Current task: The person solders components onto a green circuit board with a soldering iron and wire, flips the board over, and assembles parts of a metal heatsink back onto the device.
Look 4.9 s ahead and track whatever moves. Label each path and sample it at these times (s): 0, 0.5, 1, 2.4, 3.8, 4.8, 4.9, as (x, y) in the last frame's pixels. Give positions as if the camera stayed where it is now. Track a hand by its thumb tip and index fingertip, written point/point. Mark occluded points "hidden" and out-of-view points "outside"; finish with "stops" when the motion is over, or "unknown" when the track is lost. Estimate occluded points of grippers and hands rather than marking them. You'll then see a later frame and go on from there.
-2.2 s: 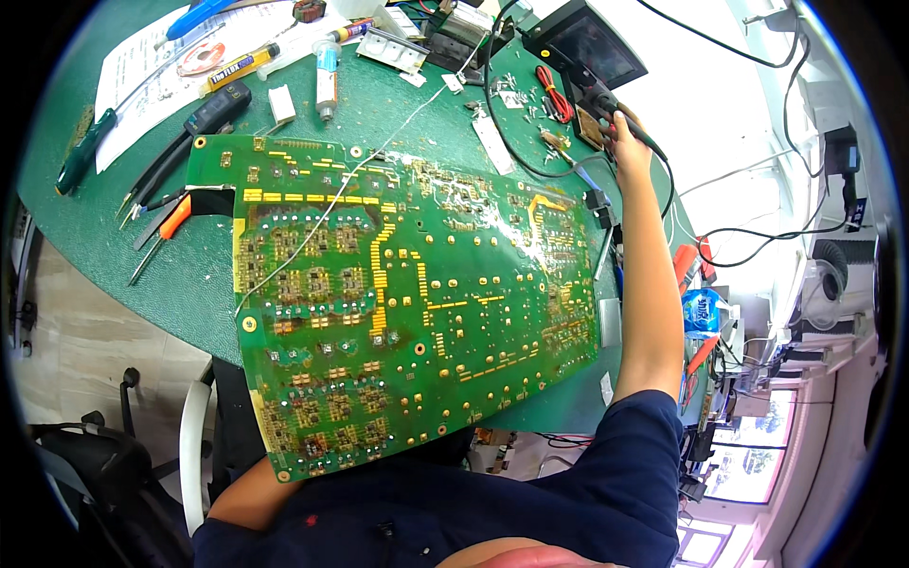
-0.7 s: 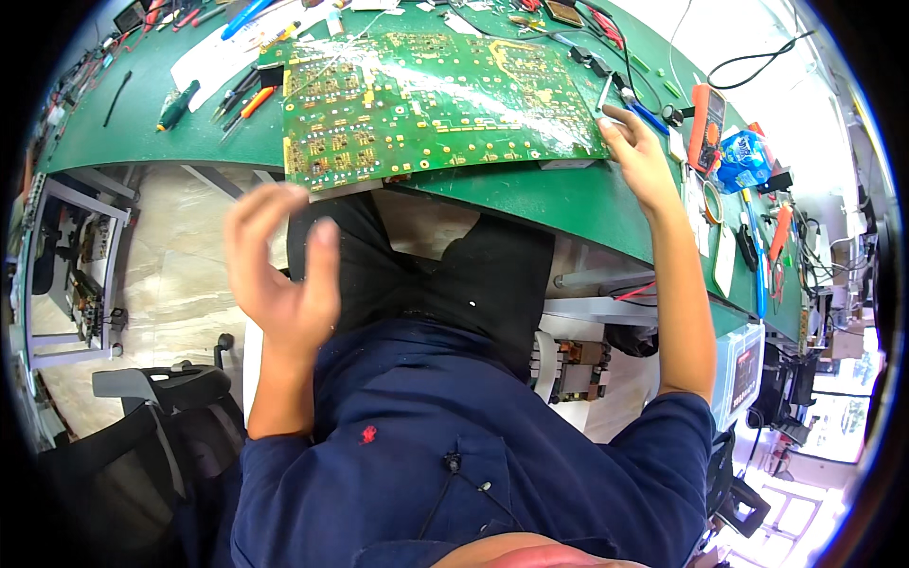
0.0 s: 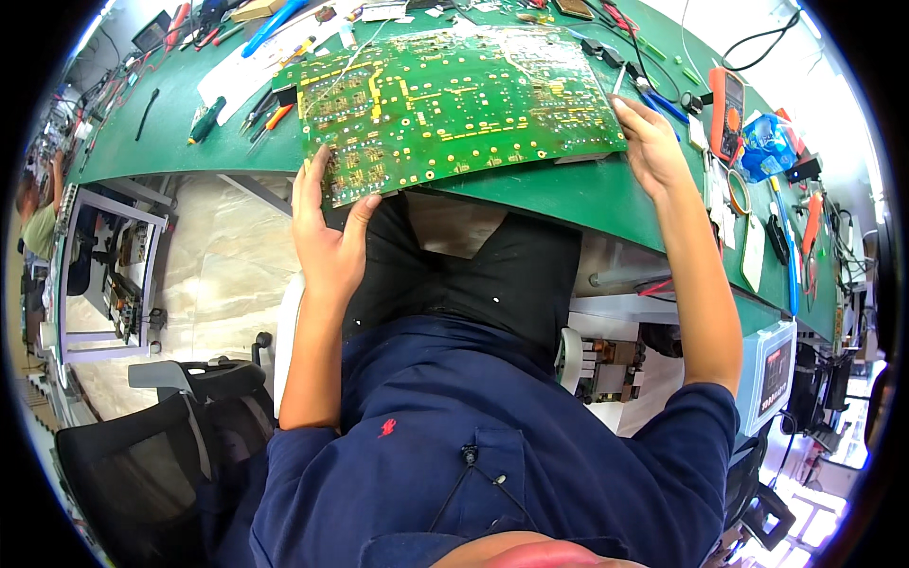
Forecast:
large green circuit board: (457, 102) (461, 115) (476, 101) (496, 98) (486, 94) (526, 60) (526, 57)
left hand: (373, 194)/(325, 149) (385, 204)/(323, 147) (380, 156)/(329, 92) (520, 202)/(502, 166) (489, 175)/(508, 137) (518, 65)/(528, 57) (520, 54)/(530, 46)
right hand: (615, 97)/(602, 95) (634, 101)/(615, 107) (630, 101)/(613, 117) (619, 128)/(613, 121) (639, 141)/(652, 130) stops

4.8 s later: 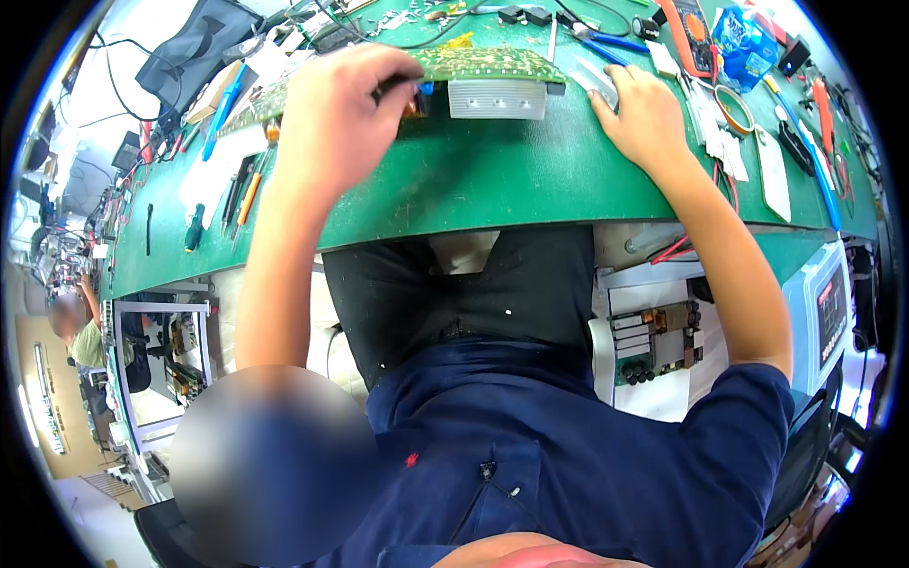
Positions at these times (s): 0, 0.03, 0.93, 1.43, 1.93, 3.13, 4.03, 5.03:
large green circuit board: (419, 71) (420, 67) (423, 28) (403, 17) (389, 10) outside stops
left hand: (405, 84)/(412, 70) (402, 72)/(408, 57) (400, 16)/(401, 9) outside outside outside outside outside
right hand: (594, 92)/(613, 78) (594, 92)/(613, 79) (531, 57)/outside (522, 15)/outside outside outside outside outside

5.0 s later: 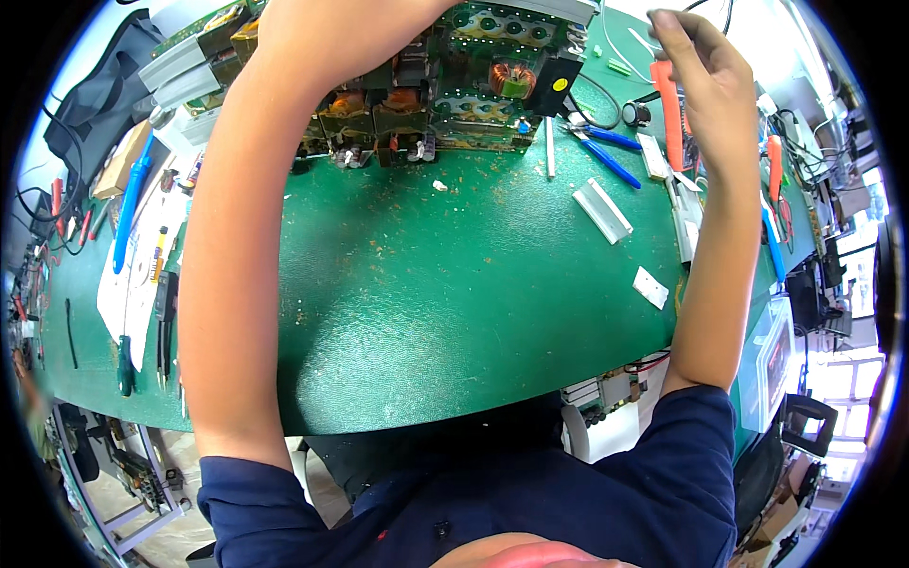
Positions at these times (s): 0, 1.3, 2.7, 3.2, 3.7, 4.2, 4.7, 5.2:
large green circuit board: (395, 78) (377, 109) (382, 90) (376, 90) (378, 84) (376, 88) (377, 85) (386, 83)
small finned aluminium heatsink piece: (602, 210) (593, 192) (547, 70) (499, 22) (495, 14) (494, 16) (517, 21) (519, 22)
left hand: outside outside outside outside (454, 24)/outside (457, 10)/outside stops
right hand: (644, 9)/(649, 16) (610, 193)/(615, 166) (571, 88)/(571, 68) (527, 38)/(524, 24) (512, 39)/(512, 24) (520, 40)/(515, 17) (554, 39)/outside (556, 45)/(584, 15)

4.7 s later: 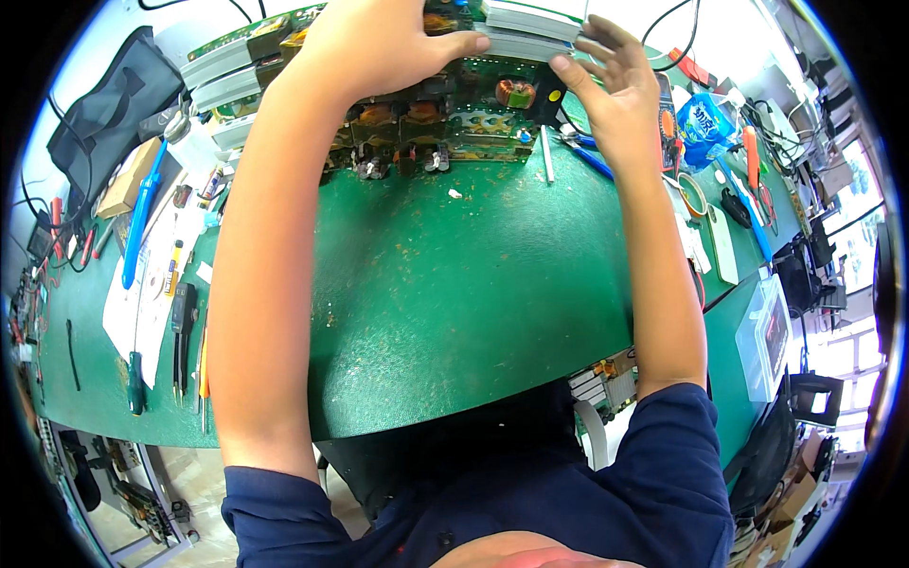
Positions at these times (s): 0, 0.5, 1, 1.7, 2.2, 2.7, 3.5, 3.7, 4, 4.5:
right hand: (550, 59)/(592, 18) (551, 65)/(575, 38) (545, 65)/(547, 40) (546, 71)/(550, 60) (545, 70)/(549, 61) (543, 73)/(549, 61) (541, 74)/(558, 59) (538, 72)/(579, 44) (542, 56)/(563, 34) (551, 45)/(549, 39)

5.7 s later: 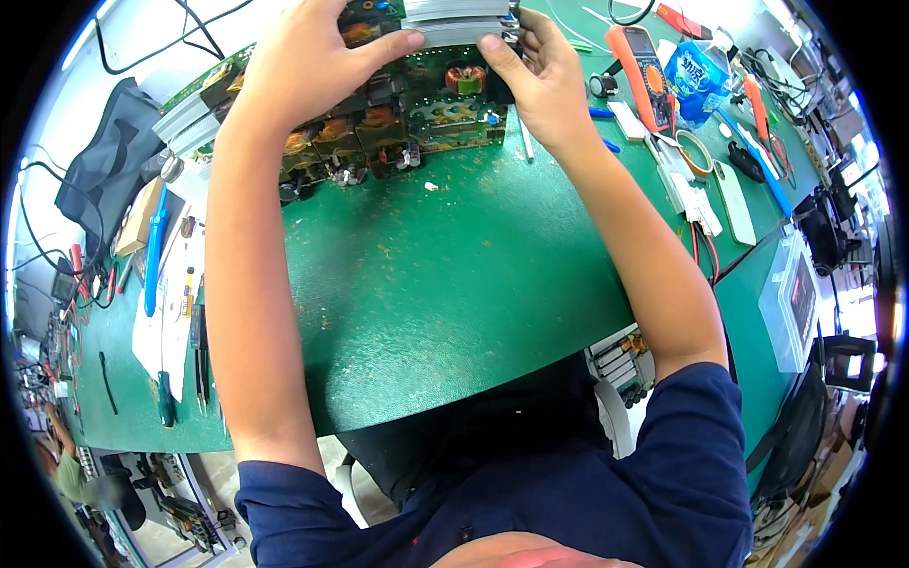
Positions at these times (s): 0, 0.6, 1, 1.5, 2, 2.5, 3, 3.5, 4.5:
small finned aluminium heatsink piece: (457, 33) (441, 28) (424, 28) (414, 53) (424, 40) (432, 39) stops
left hand: (406, 37)/(363, 1) (402, 30)/(370, 1) (384, 31)/(354, 2) (375, 29)/(351, 6) (370, 30)/(353, 5) (372, 35)/(351, 5) (391, 44)/(364, 5) stops
right hand: (479, 39)/(492, 15) (472, 29)/(484, 17) (459, 33)/(472, 22) (425, 80)/outside (443, 64)/outside (465, 59)/(496, 37) (475, 52)/(500, 43) (463, 56)/(486, 42) (467, 38)/(485, 15)

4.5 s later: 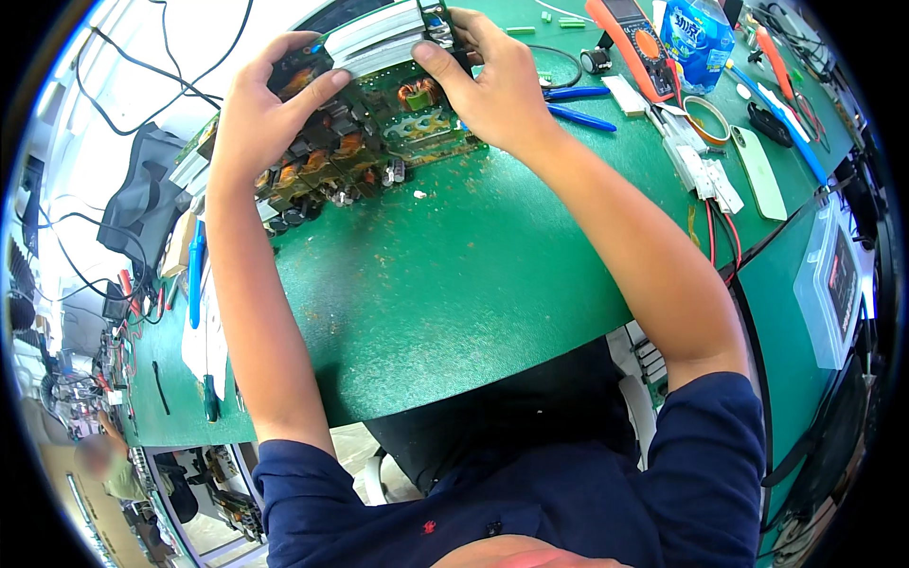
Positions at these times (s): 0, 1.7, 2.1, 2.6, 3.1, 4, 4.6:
large green circuit board: (338, 128) (337, 134) (342, 160) (377, 228) (398, 259) (386, 288) (406, 277)
small finned aluminium heatsink piece: (381, 55) (396, 112) (426, 177) hidden hidden hidden hidden
left hand: (344, 76)/(316, 44) (358, 135)/(315, 78) (375, 184)/(321, 131) (387, 281)/(365, 249) (416, 326)/(407, 314) (430, 346)/(424, 337) (422, 340)/(419, 339)
right hand: (409, 51)/(431, 21) (436, 114)/(462, 43) (452, 183)/(470, 94) (507, 256)/(507, 190) (532, 253)/(524, 224) (533, 267)/(538, 221) (561, 294)/(523, 282)

